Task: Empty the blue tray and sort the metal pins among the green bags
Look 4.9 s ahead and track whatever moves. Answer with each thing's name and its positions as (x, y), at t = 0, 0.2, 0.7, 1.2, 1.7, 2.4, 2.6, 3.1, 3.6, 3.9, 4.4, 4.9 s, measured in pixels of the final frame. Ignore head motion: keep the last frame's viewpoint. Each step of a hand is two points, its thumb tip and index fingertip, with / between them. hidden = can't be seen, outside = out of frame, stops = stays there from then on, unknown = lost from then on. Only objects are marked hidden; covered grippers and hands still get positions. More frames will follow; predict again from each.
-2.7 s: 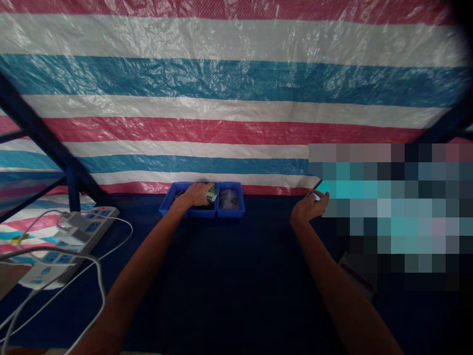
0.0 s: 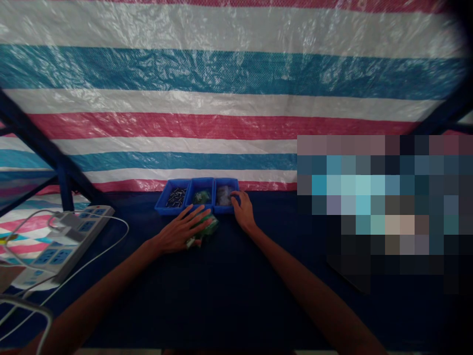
bunch of small green bags: (202, 230) (202, 231) (202, 232) (203, 232) (193, 240) (193, 240) (193, 240) (193, 240) (197, 234) (199, 231) (205, 232) (199, 236)
left hand: (200, 241)/(212, 223) (198, 247)/(212, 228) (199, 264)/(212, 225) (197, 267)/(212, 225) (201, 206)/(208, 196) (203, 199)/(209, 191) (207, 189)/(208, 187) (207, 222)/(211, 209) (200, 272)/(209, 237) (196, 263)/(208, 233) (200, 255)/(211, 229) (199, 224)/(205, 212)
right hand: (234, 198)/(232, 195) (234, 198)/(231, 195) (234, 199)/(231, 195) (235, 200)/(232, 196) (234, 200)/(231, 196) (234, 200)/(231, 197) (235, 200)/(231, 197) (234, 200)/(230, 197) (234, 200)/(230, 197) (235, 200)/(231, 196) (226, 205)/(219, 191) (222, 207)/(218, 192)

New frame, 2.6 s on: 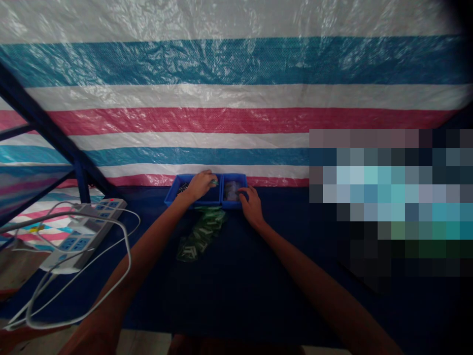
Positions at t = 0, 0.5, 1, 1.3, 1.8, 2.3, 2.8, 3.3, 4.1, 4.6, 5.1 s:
bunch of small green bags: (201, 234) (201, 233) (205, 228) (207, 225) (212, 225) (207, 229) (207, 229) (207, 229) (207, 229) (207, 229) (205, 237)
bunch of small clear bags: (232, 191) (232, 191) (232, 191) (232, 191) (231, 191) (230, 192) (229, 191) (229, 187) (229, 179) (207, 224) (207, 226)
left hand: (215, 184)/(216, 182) (215, 216)/(219, 203) (208, 264)/(217, 231) (204, 255)/(216, 227) (208, 248)/(218, 223) (207, 218)/(213, 206) (275, 299)/(277, 275) (365, 208)/(366, 196) (195, 193)/(199, 189) (194, 203)/(200, 199) (205, 238)/(206, 212)
right hand: (242, 195)/(238, 192) (242, 195)/(238, 192) (242, 195)/(238, 192) (242, 195)/(239, 191) (234, 200)/(227, 186) (230, 202)/(226, 187) (230, 195)/(226, 185) (231, 192)/(227, 185) (229, 179)/(226, 172) (205, 226)/(202, 212) (208, 246)/(207, 209)

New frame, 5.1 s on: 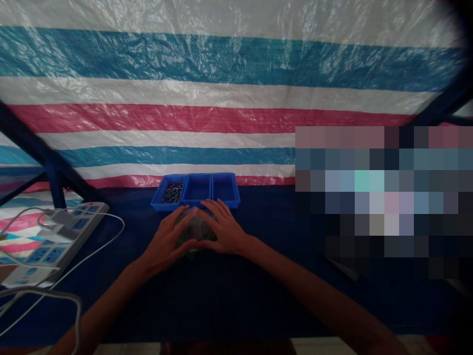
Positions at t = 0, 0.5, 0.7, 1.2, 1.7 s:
small blue plastic tray: (170, 192) (170, 192) (170, 192) (172, 191) (155, 171)
bunch of metal pins: (172, 193) (172, 193) (172, 193) (173, 192) (156, 172)
left hand: (195, 241)/(195, 214) (196, 249)/(201, 226) (179, 220)/(186, 208) (162, 209)/(166, 204) (157, 195)/(157, 192)
right hand: (197, 248)/(196, 210) (211, 243)/(212, 216) (214, 239)/(213, 216) (218, 234)/(214, 219) (219, 211)/(216, 201)

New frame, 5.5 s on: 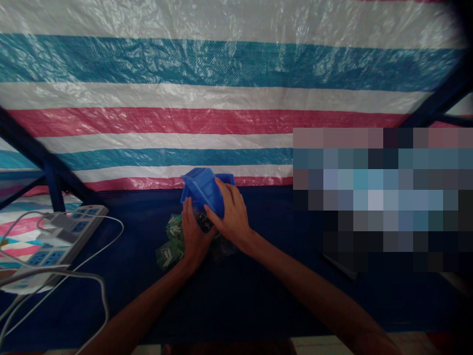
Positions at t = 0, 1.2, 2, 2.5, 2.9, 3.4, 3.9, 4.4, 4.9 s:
bunch of small green bags: (174, 245) (174, 245) (174, 245) (202, 232) (197, 237) (198, 241) stops
bunch of small clear bags: (197, 230) (197, 230) (197, 230) (204, 229) (204, 233) (204, 237) (202, 233) (203, 235) (201, 237)
small blue plastic tray: (203, 192) (172, 192) (169, 194) stops
left hand: (217, 222)/(189, 200) (163, 206)/(167, 204) (172, 204)/(176, 191) (197, 245)/(201, 219) (196, 251)/(201, 225) (195, 239)/(200, 227) (197, 257)/(202, 227) (193, 241)/(199, 222) (194, 239)/(198, 219)
right hand: (208, 206)/(217, 181) (227, 204)/(228, 190) (227, 205)/(226, 195) (215, 253)/(208, 222) (217, 246)/(212, 221) (213, 247)/(214, 218) (211, 253)/(213, 219) (214, 244)/(215, 218) (210, 241)/(211, 216)

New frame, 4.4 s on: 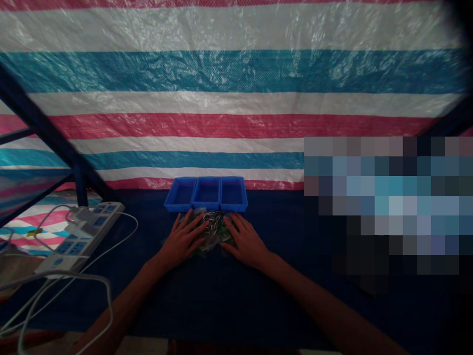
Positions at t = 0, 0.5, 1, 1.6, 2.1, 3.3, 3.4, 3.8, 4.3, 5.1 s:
left hand: (202, 240)/(209, 223) (204, 239)/(208, 220) (206, 234)/(208, 218) (207, 246)/(210, 221) (206, 255)/(210, 224) (204, 238)/(208, 219) (205, 238)/(209, 219) (201, 253)/(205, 222) (206, 257)/(206, 219) (201, 222)/(203, 216)
right hand: (223, 245)/(225, 219) (219, 242)/(221, 218) (220, 242)/(222, 219) (220, 242)/(223, 219) (220, 244)/(223, 218) (223, 236)/(222, 220) (224, 235)/(222, 220) (223, 251)/(222, 219) (216, 249)/(220, 218) (218, 227)/(221, 222)

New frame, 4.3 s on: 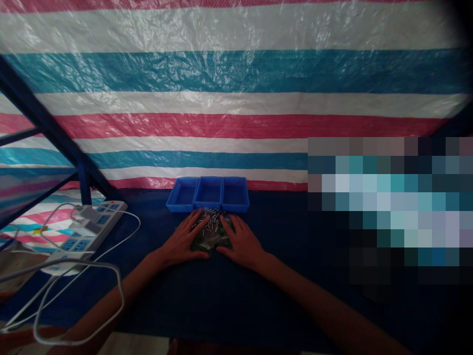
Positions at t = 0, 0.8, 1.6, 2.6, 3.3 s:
left hand: (207, 256)/(208, 218) (203, 222)/(205, 215) (272, 190)/(275, 188) (212, 211)/(214, 210) (217, 217)/(218, 213)
right hand: (218, 248)/(221, 218) (220, 227)/(222, 222) (220, 221)/(222, 220) (233, 209)/(232, 211) (232, 213)/(230, 216)

